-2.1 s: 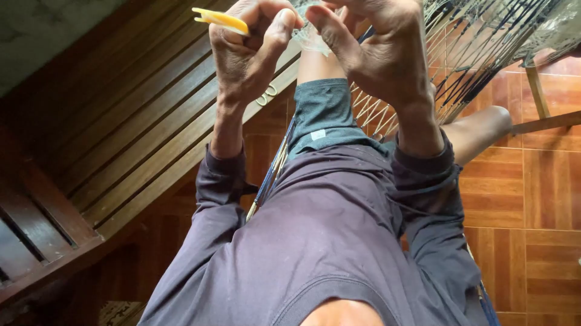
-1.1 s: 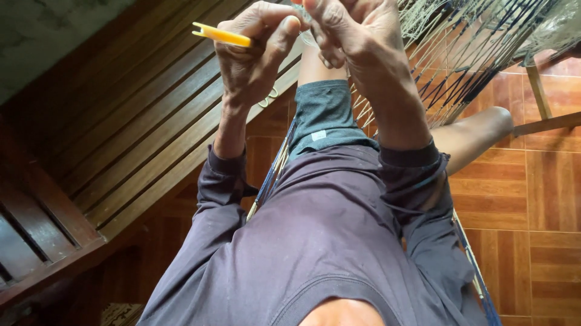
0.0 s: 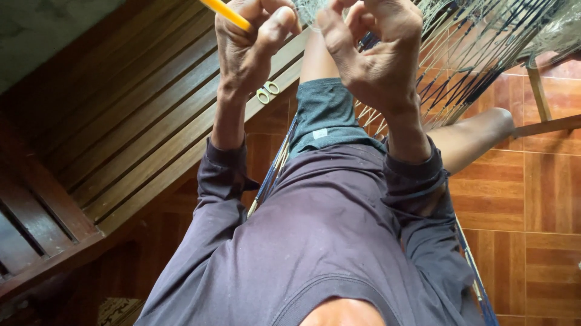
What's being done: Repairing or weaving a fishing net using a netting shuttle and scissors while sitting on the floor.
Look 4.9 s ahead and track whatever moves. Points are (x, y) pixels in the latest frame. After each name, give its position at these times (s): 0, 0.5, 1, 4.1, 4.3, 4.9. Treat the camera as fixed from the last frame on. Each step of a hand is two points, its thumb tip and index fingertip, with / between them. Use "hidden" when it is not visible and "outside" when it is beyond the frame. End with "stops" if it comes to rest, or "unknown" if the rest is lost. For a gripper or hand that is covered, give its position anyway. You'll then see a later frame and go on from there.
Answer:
yellow netting shuttle: (231, 15) (220, 15) (227, 17) (253, 112) (256, 106) (322, 91)
pale nylon fishing net: (309, 11) (299, 16) (300, 11) hidden (330, 18) (369, 17)
left hand: (288, 11)/(295, 28) (277, 7)/(287, 26) (285, 11)/(291, 27) (293, 99)/(297, 101) (290, 93)/(296, 95) (321, 111)/(325, 73)
right hand: (323, 9)/(332, 18) (307, 12)/(321, 10) (310, 5)/(320, 13) unknown

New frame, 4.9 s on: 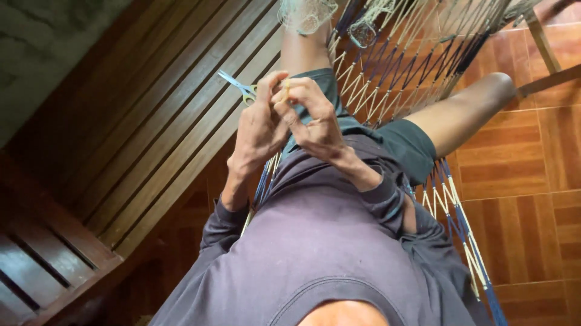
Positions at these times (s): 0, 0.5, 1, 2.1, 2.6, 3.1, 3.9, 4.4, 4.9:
yellow netting shuttle: (285, 91) (304, 88) (300, 112) (369, 99) (414, 133) (385, 96) (334, 167) (346, 121) (383, 87)
pale nylon fishing net: (313, 14) (313, 14) outside (331, 16) (325, 2) outside (229, 1) (227, 1) (222, 3)
left hand: (291, 110)/(285, 71) (266, 53)/(274, 59) (311, 15)/(318, 18) (342, 56)/(345, 40) outside/(251, 10) outside (136, 30)/outside (132, 22)/outside outside
right hand: (278, 102)/(278, 99) (308, 102)/(300, 103) (294, 114)/(293, 106) (335, 92)/(323, 99) (384, 102)/(374, 73) (369, 71)/(361, 51) (304, 152)/(305, 167) (320, 122)/(318, 134) (363, 91)/(343, 86)

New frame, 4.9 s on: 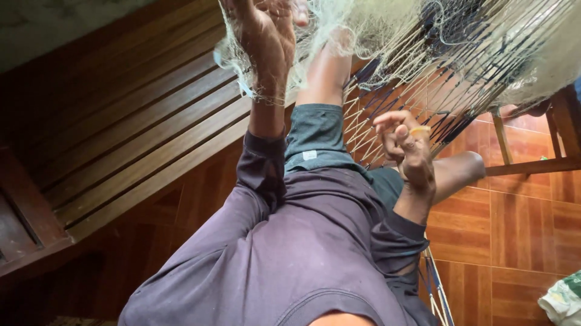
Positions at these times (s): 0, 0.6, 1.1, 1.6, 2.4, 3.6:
yellow netting shuttle: (416, 132) (437, 127) (465, 105) (487, 106) hidden (335, 16)
pale nylon fishing net: (331, 25) (333, 25) (338, 25) (336, 31) (340, 35) (314, 46)
left hand: outside (255, 4)/outside (289, 2)/outside outside/(295, 1) (276, 10)/(259, 2) (248, 19)/(301, 12)
right hand: (401, 130)/(377, 123) (450, 116)/(448, 111) (476, 131)/(469, 108) (461, 115)/(487, 102) (553, 155)/(567, 133) (353, 29)/(335, 18)

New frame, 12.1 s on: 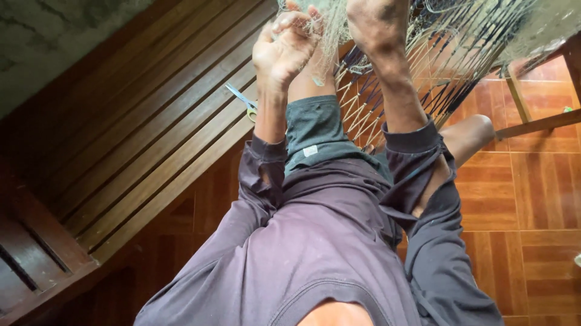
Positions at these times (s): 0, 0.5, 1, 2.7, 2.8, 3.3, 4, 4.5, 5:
yellow netting shuttle: hidden hidden hidden (355, 21) (360, 23) (359, 32) (342, 46) (360, 72) (370, 117)
pale nylon fishing net: (327, 25) (332, 25) (311, 28) (326, 40) (327, 47) (318, 31) (307, 33) (291, 31) (294, 27)
left hand: (277, 18)/(279, 6) (275, 12)/(296, 3) (297, 30)/(298, 20) outside outside outside/(278, 31) (270, 18)/outside (247, 9)/(271, 26) (239, 11)/(261, 11)

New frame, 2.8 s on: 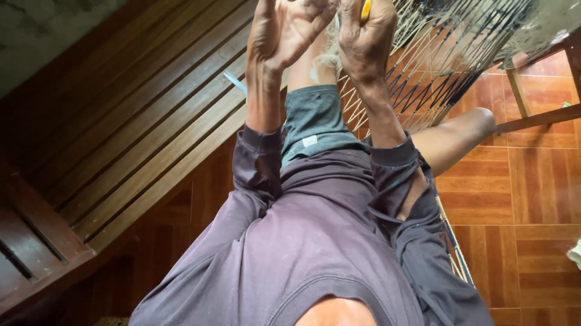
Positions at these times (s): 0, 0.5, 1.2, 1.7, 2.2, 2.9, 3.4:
yellow netting shuttle: (366, 11) (365, 21) (348, 34) (366, 61) (375, 108) (449, 102) (427, 132)
pale nylon fishing net: (330, 36) (322, 19) (311, 20) (294, 18) (297, 14) stops
left hand: outside outside/(280, 18) (273, 5)/outside outside/(274, 13) outside outside/(245, 20) outside/(265, 13)
right hand: outside/(352, 13) (347, 4)/(350, 23) (319, 10)/(315, 12) (327, 34)/(340, 9) (328, 94)/(317, 99) (398, 99)/(406, 66) (373, 126)/(368, 135)

